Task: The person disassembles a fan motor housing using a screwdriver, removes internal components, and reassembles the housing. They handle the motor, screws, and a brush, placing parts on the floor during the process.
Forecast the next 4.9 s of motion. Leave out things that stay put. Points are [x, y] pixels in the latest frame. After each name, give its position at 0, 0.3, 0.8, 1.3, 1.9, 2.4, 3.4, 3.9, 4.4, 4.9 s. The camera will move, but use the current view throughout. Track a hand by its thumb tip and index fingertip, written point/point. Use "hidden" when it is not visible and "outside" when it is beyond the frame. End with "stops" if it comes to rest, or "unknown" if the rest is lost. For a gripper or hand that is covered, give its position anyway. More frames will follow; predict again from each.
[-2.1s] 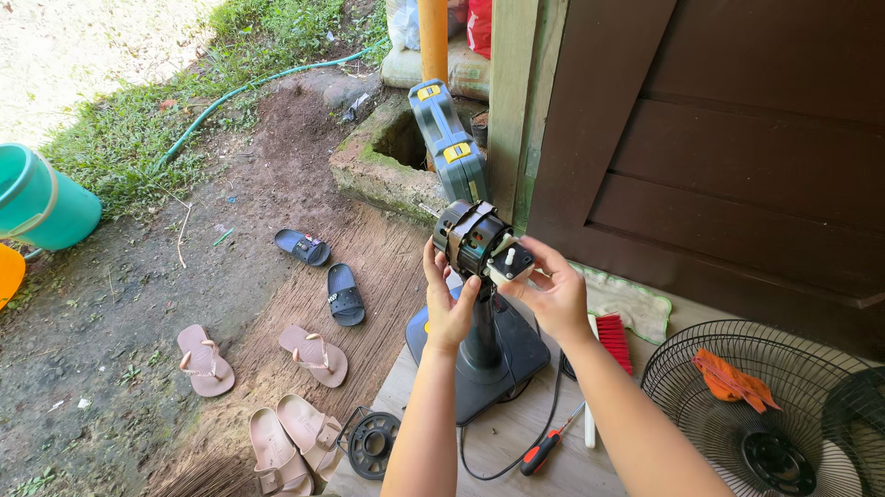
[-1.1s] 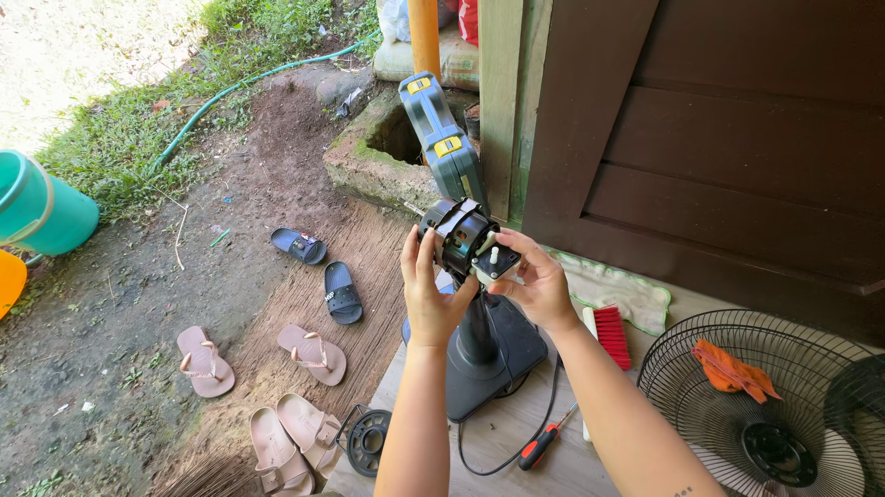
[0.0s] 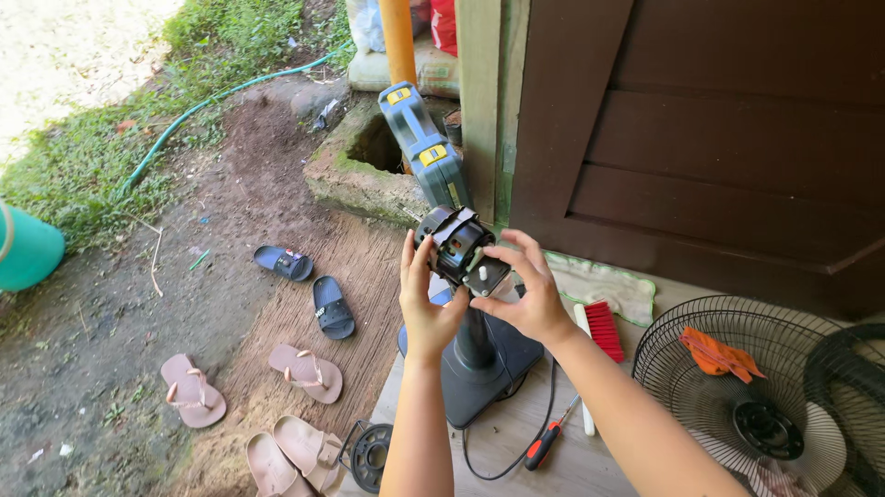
white gearbox with black cover: [485, 276] [470, 283] [473, 293] [473, 293] [473, 293] [471, 302] [480, 294] [483, 284] [480, 287] [478, 294]
small metal screw: hidden hidden hidden hidden hidden [531, 296] [519, 288] [508, 258] [493, 257] [484, 268]
left hand: [460, 286]/[429, 237] [447, 294]/[417, 227] [481, 311]/[416, 229] [363, 314]/[353, 301] [390, 311]/[383, 299] [477, 328]/[402, 271] [482, 318]/[410, 250] [487, 300]/[423, 244] [482, 304]/[454, 279] [483, 313]/[452, 288]
right hand: [477, 301]/[490, 251] [452, 308]/[476, 255] [504, 333]/[522, 309] [510, 427]/[509, 422] [492, 441]/[490, 438] [534, 300]/[530, 288] [527, 291]/[517, 280] [517, 265]/[511, 259] [501, 261]/[496, 252] [491, 272]/[488, 260]

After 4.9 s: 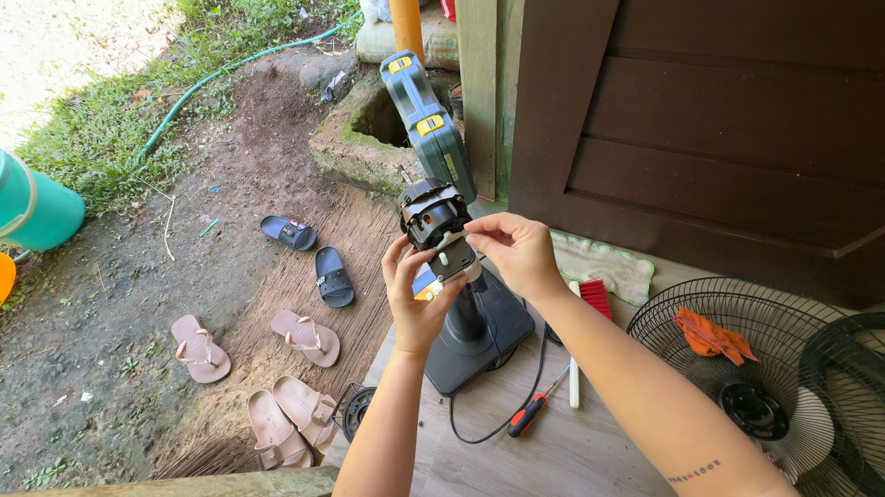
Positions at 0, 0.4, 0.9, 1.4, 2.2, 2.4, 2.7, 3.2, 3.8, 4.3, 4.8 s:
white gearbox with black cover: [452, 258] [453, 261] [454, 260] [458, 260] [481, 247] [491, 241] [487, 239] [491, 248] stops
small metal screw: [466, 235] [447, 241] [444, 239] [449, 236] [471, 224] [479, 222] [476, 216] [479, 228] [472, 225] [480, 223] [480, 228]
left hand: [463, 279]/[432, 253] [467, 280]/[434, 256] [465, 278]/[434, 254] [472, 276]/[435, 256] [483, 273]/[445, 249] [483, 267]/[455, 249] [462, 269]/[444, 251] [432, 265]/[411, 245] [398, 262]/[372, 245] [392, 263]/[367, 246] [428, 251]/[415, 227]
right hand: [472, 239]/[470, 228] [454, 244]/[455, 234] [451, 243]/[452, 233] [460, 239]/[458, 229] [478, 224]/[479, 213] [484, 225]/[485, 210] [481, 219]/[483, 210] [487, 235]/[487, 220] [477, 228]/[476, 221] [484, 225]/[483, 211] [485, 235]/[485, 218]

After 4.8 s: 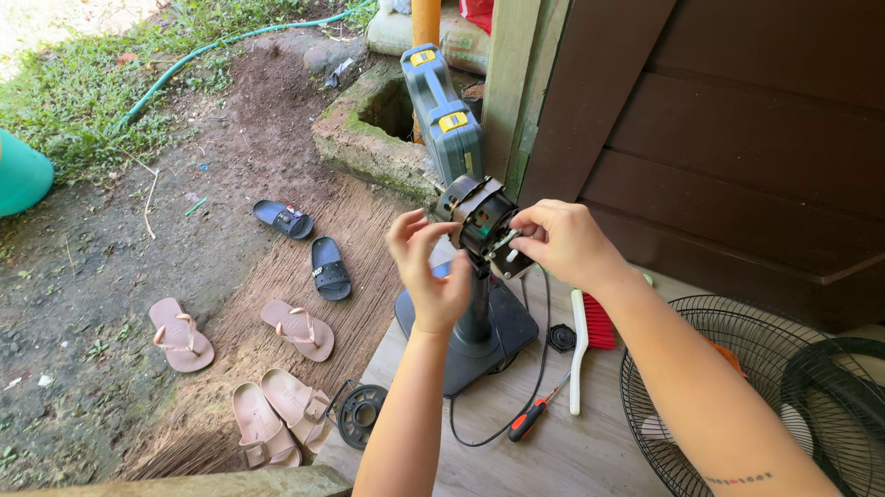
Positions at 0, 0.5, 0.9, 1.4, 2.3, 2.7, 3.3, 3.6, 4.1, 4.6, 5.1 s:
black fan motor on its stand: [476, 213] [480, 201] [491, 207] [491, 207] [456, 240] [464, 236] stops
white gearbox with black cover: [512, 255] [506, 250] [501, 277] stops
left hand: [461, 254]/[452, 229] [501, 252]/[506, 229] [485, 253]/[491, 225] [493, 294]/[491, 277] outside/[288, 487] outside outside outside [406, 462]/[406, 466] [418, 455]/[414, 455] [427, 435]/[420, 431]
right hand: [517, 242]/[517, 223] [507, 244]/[515, 233] [522, 271]/[525, 266] [493, 289]/[487, 301] [453, 262]/[439, 223] [461, 253]/[446, 215] [471, 253]/[461, 218] [475, 253]/[466, 215] [472, 425]/[463, 415] [501, 457]/[500, 424] [499, 458]/[499, 423]

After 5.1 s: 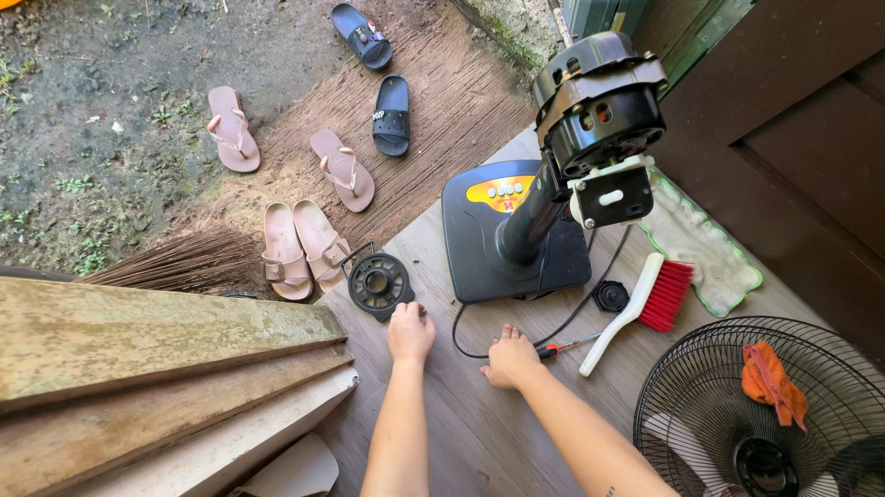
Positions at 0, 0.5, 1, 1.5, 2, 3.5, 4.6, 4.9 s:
black fan motor on its stand: [599, 106] [599, 106] [599, 106] [599, 106] [599, 106] [580, 100] [567, 97] [559, 93]
white gearbox with black cover: [613, 195] [613, 195] [613, 195] [613, 195] [613, 195] [562, 166] [527, 155] [513, 154]
left hand: [425, 317]/[420, 310] [412, 294]/[413, 292] [443, 316]/[446, 303] [506, 325]/[514, 311] [562, 317]/[566, 297] [496, 161]/[515, 156] [482, 149]/[508, 147] [469, 149]/[506, 148]
right hand: [485, 370]/[500, 339] [487, 372]/[500, 340] [472, 311]/[465, 296] [519, 315]/[517, 306] [596, 338]/[607, 335] [662, 227]/[650, 228] [697, 252]/[687, 252] [683, 233]/[673, 234]

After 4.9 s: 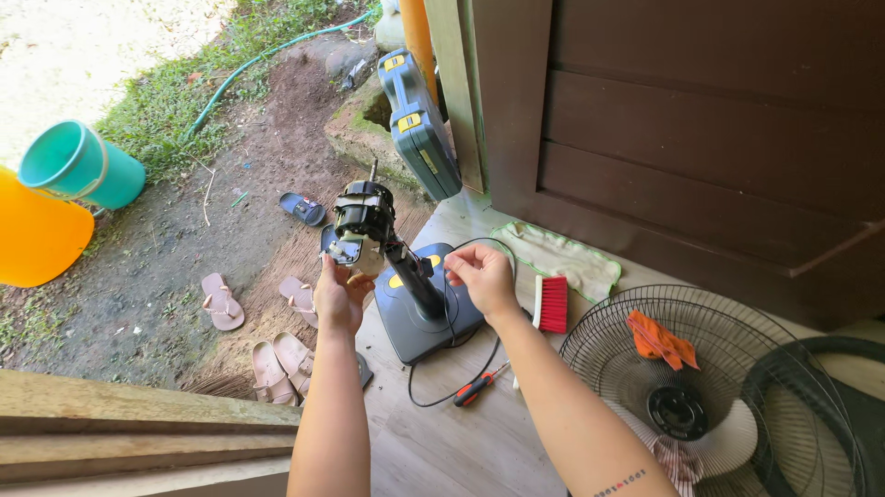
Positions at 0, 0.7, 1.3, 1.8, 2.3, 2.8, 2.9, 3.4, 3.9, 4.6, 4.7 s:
white gearbox with black cover: [346, 251] [350, 255] [356, 259] [364, 260] [360, 260] [357, 259] [367, 256] [374, 249] [377, 250] stops
left hand: [325, 258]/[353, 249] [331, 261]/[353, 258] [336, 266]/[364, 261] [378, 296]/[379, 272] [362, 285]/[367, 287] [359, 279]/[354, 262] [366, 280]/[349, 251] [389, 257]/[356, 234] [387, 261]/[356, 246] [377, 288]/[363, 264] [375, 285]/[354, 257]
right hand: [449, 257]/[449, 260] [433, 260]/[435, 261] [421, 280]/[414, 252] [406, 293]/[395, 290] [427, 285]/[421, 278] [428, 272]/[418, 264] [426, 271]/[417, 265] [423, 264]/[420, 263] [428, 256]/[419, 254] [398, 273]/[397, 273] [400, 268]/[398, 271]

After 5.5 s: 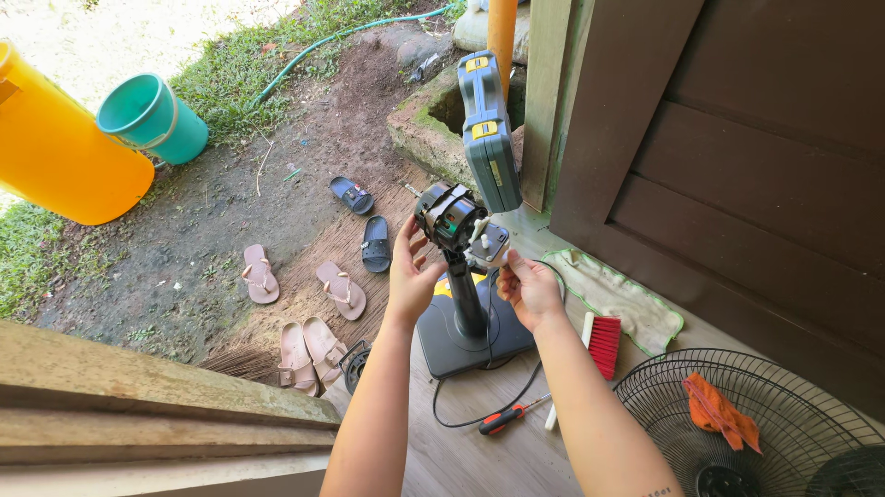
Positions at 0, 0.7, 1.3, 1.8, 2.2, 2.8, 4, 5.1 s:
white gearbox with black cover: [488, 243] [499, 233] [494, 233] [499, 230] [502, 243] [489, 245] [507, 230] [519, 227]
left hand: [444, 265]/[412, 216] [469, 257]/[419, 216] [470, 230]/[416, 199] [475, 224]/[421, 187] [470, 225]/[453, 189] [485, 219]/[453, 194] [483, 223]/[457, 181] [460, 251]/[454, 182]
right hand: [516, 251]/[508, 268] [526, 239]/[517, 257] [516, 240]/[508, 252] [519, 237]/[513, 248] [520, 242]/[511, 254] [508, 243]/[500, 258] [492, 253]/[518, 213] [521, 245]/[516, 212]

